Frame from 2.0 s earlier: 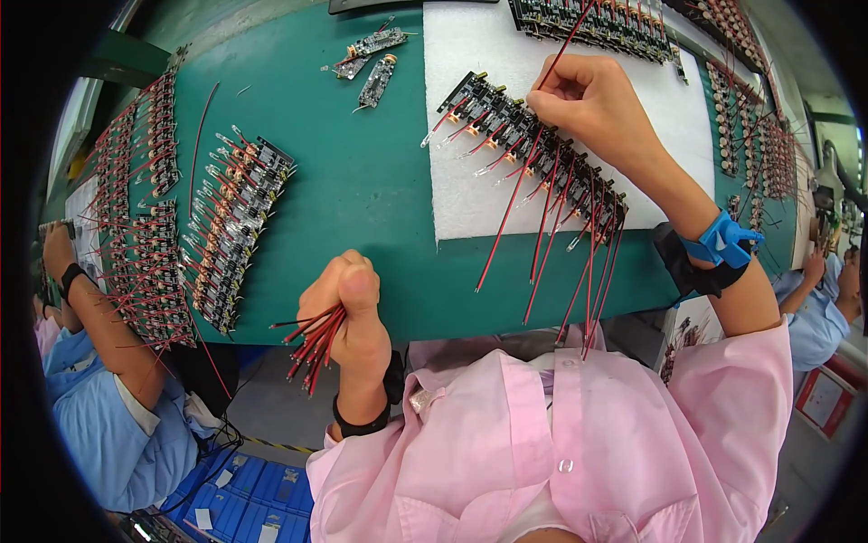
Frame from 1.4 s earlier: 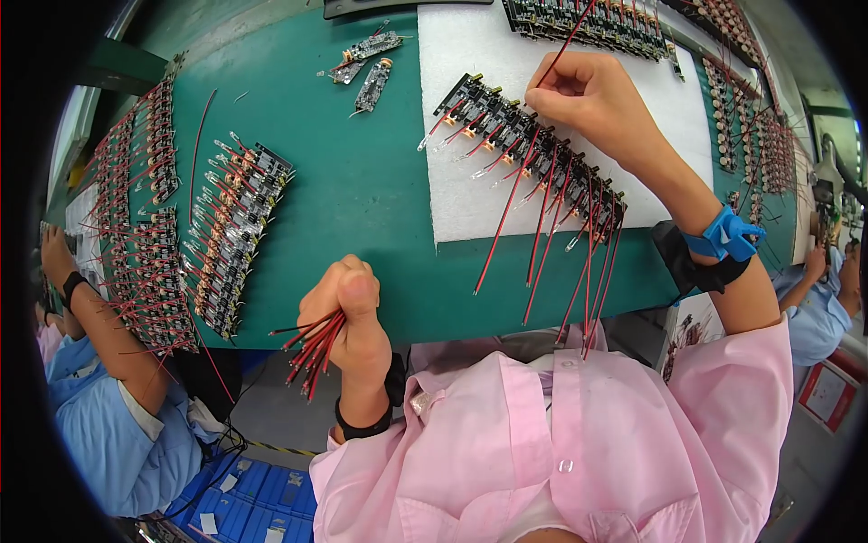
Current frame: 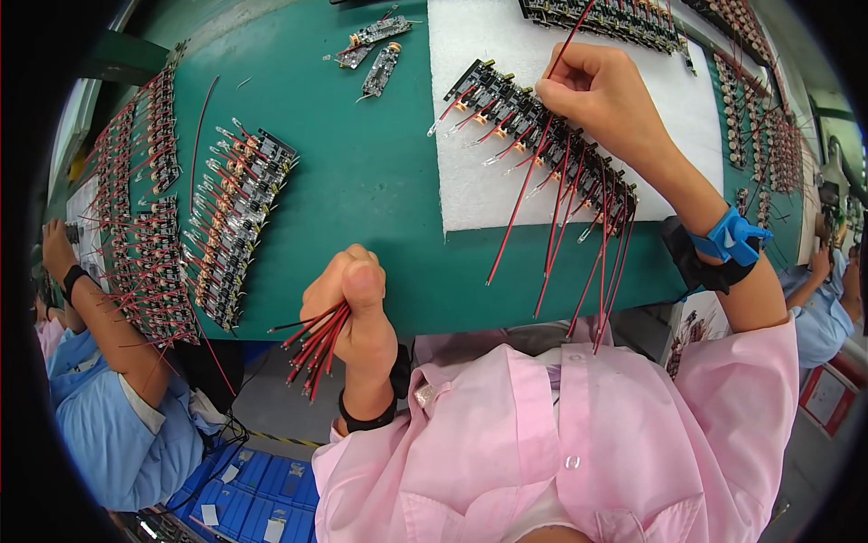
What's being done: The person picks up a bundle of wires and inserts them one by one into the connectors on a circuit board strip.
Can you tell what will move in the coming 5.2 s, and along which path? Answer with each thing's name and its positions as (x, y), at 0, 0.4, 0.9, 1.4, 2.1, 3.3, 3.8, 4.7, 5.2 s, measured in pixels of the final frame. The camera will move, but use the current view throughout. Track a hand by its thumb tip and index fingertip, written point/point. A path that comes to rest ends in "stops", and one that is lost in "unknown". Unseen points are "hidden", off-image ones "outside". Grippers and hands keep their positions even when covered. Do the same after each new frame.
bundle of red and black wires: (320, 335) (323, 336) (324, 319) (323, 315) (284, 146) (320, 159) (352, 185) (313, 272) (297, 318)
red and black wire: (568, 38) (562, 37) (607, 51) (539, 160) (503, 205) stops
red and black wire: hidden hidden hidden hidden hidden (405, 8) (410, 15) (509, 0) (498, 1)
left hand: (356, 259)/(366, 301) (355, 259)/(366, 298) (355, 253)/(371, 287) (351, 253)/(364, 291) (274, 98)/(381, 35) (412, 153)/(422, 158) (394, 178)/(407, 206) unknown
right hand: (543, 88)/(559, 93) (541, 87)/(551, 86) (549, 92)/(546, 87) (557, 100)/(544, 93) (432, 159)/(465, 146) (415, 122)/(439, 129) (452, 132)/(477, 130) (503, 60)/(525, 67) (504, 58)/(523, 66)

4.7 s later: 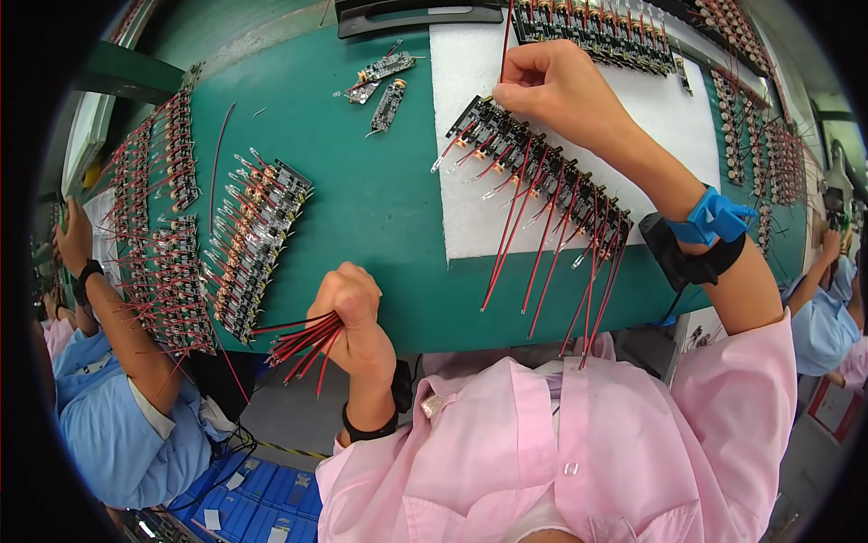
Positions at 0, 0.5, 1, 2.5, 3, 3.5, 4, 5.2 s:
bundle of red and black wires: (328, 293) (313, 334) (317, 330) (259, 313) (322, 263) (319, 244) (244, 296) (388, 289)
red and black wire: (507, 34) (497, 36) (497, 41) (433, 177) (431, 175) stops
red and black wire: hidden hidden hidden hidden hidden (347, 242) (371, 190) (442, 102)
right hand: (503, 92)/(524, 99) (504, 91)/(521, 98) (501, 92)/(519, 99) (506, 105)/(504, 98) (468, 279)/(475, 260) (488, 260)/(496, 254) (503, 248)/(521, 239) (455, 244)/(479, 236)

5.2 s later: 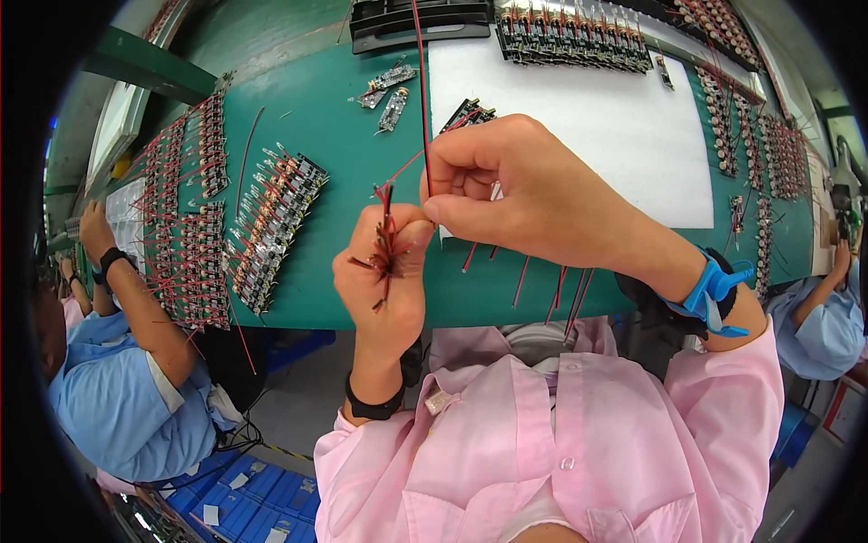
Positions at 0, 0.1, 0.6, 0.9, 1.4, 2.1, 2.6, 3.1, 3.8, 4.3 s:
bundle of red and black wires: (385, 252) (398, 256) (380, 236) (324, 289) (349, 311) hidden hidden (360, 316) (305, 325) (308, 319)
red and black wire: (423, 95) (424, 98) (419, 102) (508, 54) (515, 64) (510, 66) (509, 67) (507, 85) (475, 171) (475, 171)
left hand: (421, 224)/(423, 221) (421, 226)/(423, 221) (418, 230)/(419, 240) (376, 253)/(386, 283) (394, 257)/(392, 292) unknown
right hand: (438, 208)/(459, 204) (441, 215)/(462, 211) (452, 210)/(471, 206) (515, 109)/(532, 114) (514, 108)/(527, 112) (515, 109)/(521, 111) (511, 111)/(521, 109) (518, 120)/(517, 114) (635, 177)/(632, 178) (613, 232)/(603, 243)

